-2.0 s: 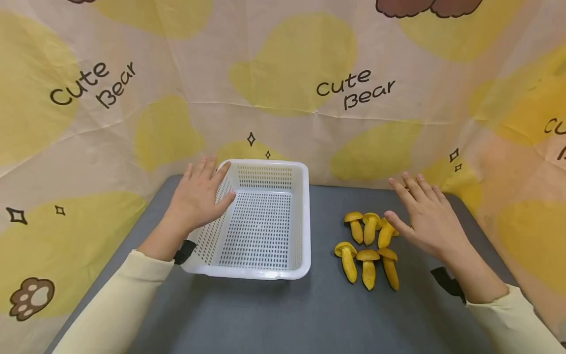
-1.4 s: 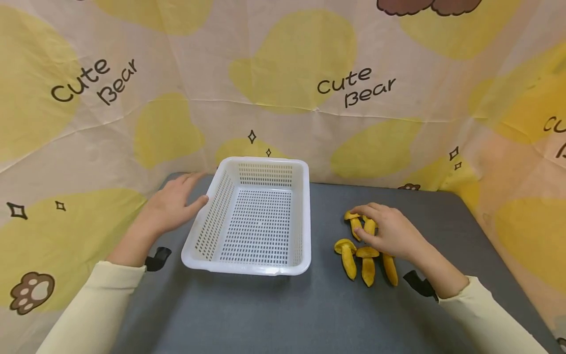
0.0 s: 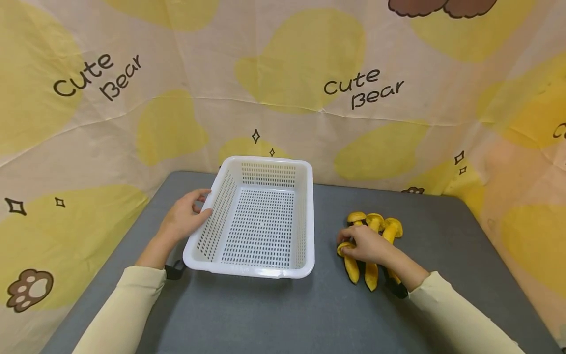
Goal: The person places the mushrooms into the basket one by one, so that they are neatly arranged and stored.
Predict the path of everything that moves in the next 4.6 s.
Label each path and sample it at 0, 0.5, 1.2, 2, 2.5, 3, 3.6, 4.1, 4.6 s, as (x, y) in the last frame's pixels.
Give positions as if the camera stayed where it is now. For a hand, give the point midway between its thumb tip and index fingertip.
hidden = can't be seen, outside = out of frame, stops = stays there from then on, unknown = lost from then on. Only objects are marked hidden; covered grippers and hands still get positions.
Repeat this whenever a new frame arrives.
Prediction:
yellow mushroom: (350, 263) (349, 258) (346, 230) (329, 197) (302, 182) (272, 176) (245, 178) (240, 188) (244, 196)
right hand: (337, 249) (339, 244) (340, 217) (326, 183) (298, 168) (269, 162) (244, 164) (240, 176) (243, 184)

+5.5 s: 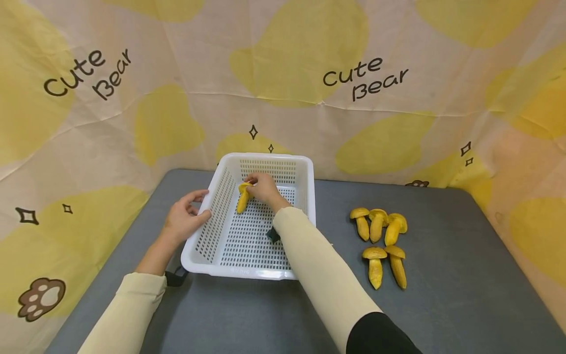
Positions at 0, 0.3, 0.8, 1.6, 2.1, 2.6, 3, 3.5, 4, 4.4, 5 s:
right hand: (242, 185) (241, 183) (237, 175) (233, 160) (252, 161) (282, 164) (302, 176) (327, 190) (338, 205) (345, 211) (348, 216)

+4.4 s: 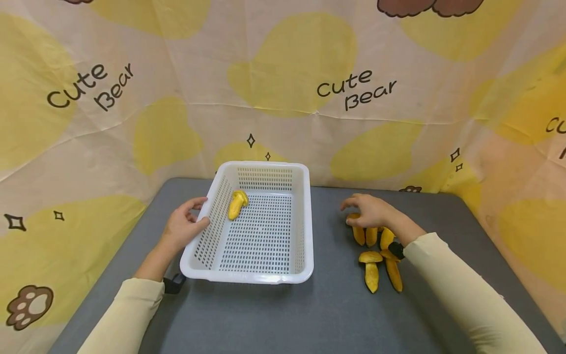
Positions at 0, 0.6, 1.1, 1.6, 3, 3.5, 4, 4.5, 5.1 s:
yellow mushroom: (357, 229) (357, 230) (357, 230) (353, 226) (334, 192) (317, 185) (298, 181) (281, 179) (264, 177)
right hand: (341, 216) (344, 221) (347, 221) (345, 216) (328, 182) (312, 174) (293, 172) (277, 169) (262, 166)

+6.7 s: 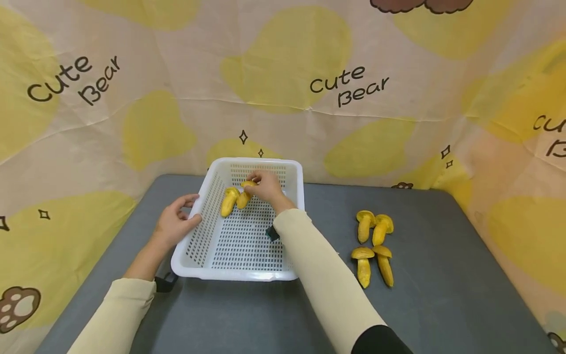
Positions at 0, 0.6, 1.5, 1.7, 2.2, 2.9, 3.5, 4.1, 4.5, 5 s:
right hand: (242, 185) (243, 191) (245, 193) (244, 189) (240, 184) (239, 169) (257, 174) (277, 183) (290, 197) (312, 210)

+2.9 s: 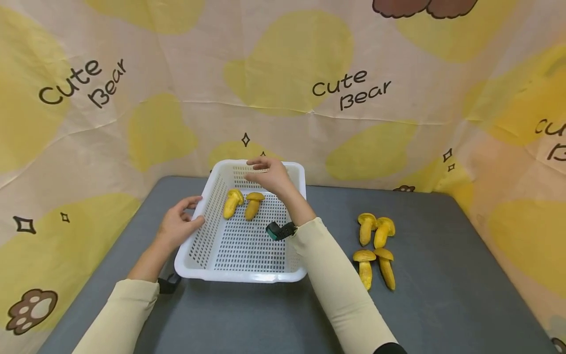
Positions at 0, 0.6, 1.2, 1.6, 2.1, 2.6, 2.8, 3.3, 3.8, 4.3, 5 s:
right hand: (242, 170) (260, 175) (279, 185) (292, 198) (314, 212) (331, 225) (337, 233) (347, 250) (354, 256) stops

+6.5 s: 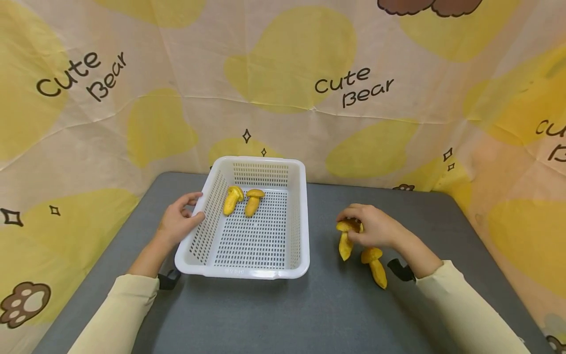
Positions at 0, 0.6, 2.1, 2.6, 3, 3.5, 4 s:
yellow mushroom: (345, 240) (338, 227) (284, 200) (275, 199) (272, 199) (273, 201) (276, 204)
right hand: (340, 228) (332, 215) (277, 189) (271, 189) (268, 189) stops

